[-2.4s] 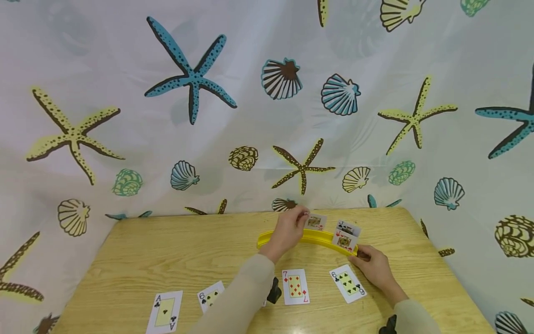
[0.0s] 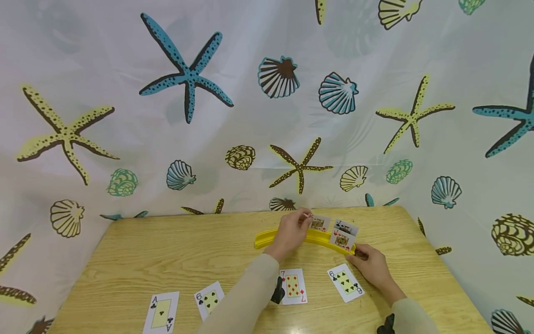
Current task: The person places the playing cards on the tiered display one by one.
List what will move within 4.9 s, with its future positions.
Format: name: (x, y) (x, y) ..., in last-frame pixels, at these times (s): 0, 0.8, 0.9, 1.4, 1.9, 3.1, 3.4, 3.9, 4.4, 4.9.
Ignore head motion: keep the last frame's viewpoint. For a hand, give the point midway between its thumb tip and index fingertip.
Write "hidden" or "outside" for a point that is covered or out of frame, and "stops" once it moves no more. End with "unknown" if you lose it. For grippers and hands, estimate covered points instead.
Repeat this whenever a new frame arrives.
left hand: (294, 212) (266, 214) (260, 216) (231, 230) (202, 243) (160, 283) (161, 283) (161, 285) (159, 286) (150, 280)

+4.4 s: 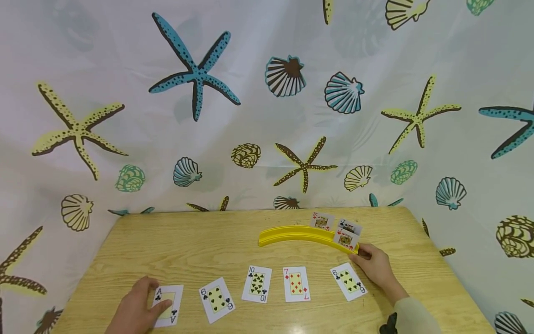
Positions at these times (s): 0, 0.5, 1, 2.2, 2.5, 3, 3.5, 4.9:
ace of clubs playing card: (167, 305) (165, 304) (172, 287) (235, 247) (249, 243) (272, 237) (294, 235) (320, 232)
left hand: (164, 280) (156, 275) (161, 264) (216, 231) (229, 229) (252, 224) (273, 222) (296, 219)

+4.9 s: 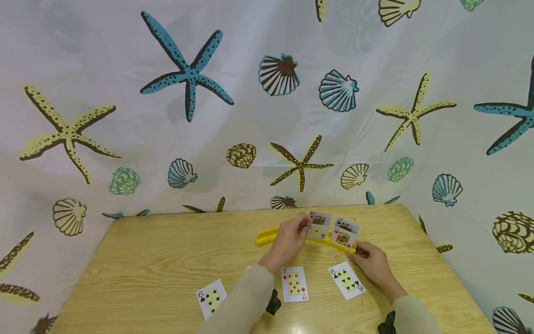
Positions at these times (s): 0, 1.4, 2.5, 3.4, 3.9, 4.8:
left hand: (293, 219) (294, 220) (294, 219) (279, 222) (249, 233) (208, 261)

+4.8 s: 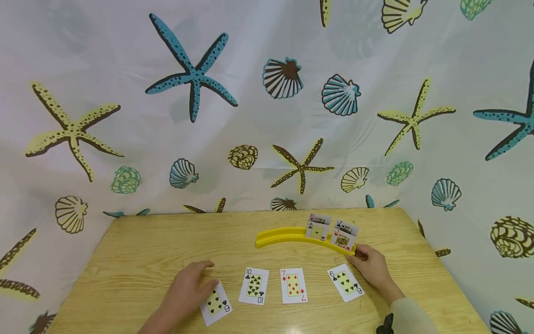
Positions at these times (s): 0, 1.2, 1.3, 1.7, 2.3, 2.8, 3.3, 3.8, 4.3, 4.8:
six of clubs playing card: (214, 303) (213, 297) (213, 296) (213, 295) (212, 296) (211, 296) (211, 294) (218, 284) (229, 271) (243, 259)
left hand: (208, 261) (199, 281) (199, 281) (201, 278) (201, 278) (200, 279) (199, 274) (203, 262) (212, 251) (224, 243)

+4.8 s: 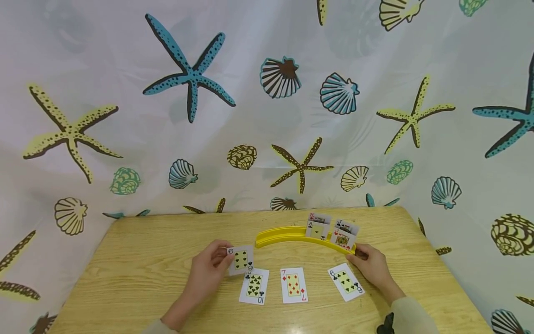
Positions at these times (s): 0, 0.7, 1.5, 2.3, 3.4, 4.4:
six of clubs playing card: (240, 260) (254, 249) (268, 241) (282, 230) (289, 222) (291, 219)
left hand: (224, 243) (236, 235) (250, 227) (262, 218) (269, 212) (272, 210)

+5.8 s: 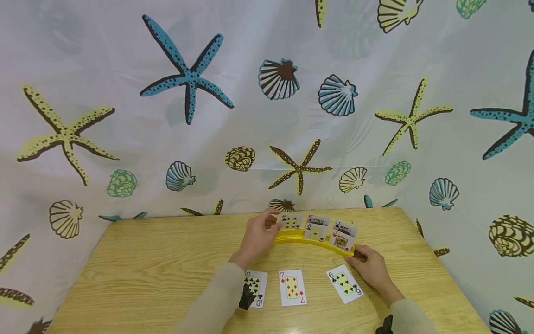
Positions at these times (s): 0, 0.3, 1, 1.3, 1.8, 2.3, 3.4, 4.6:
left hand: (267, 213) (254, 219) (238, 246) (237, 257) (236, 267) (236, 270) (238, 270) (238, 258)

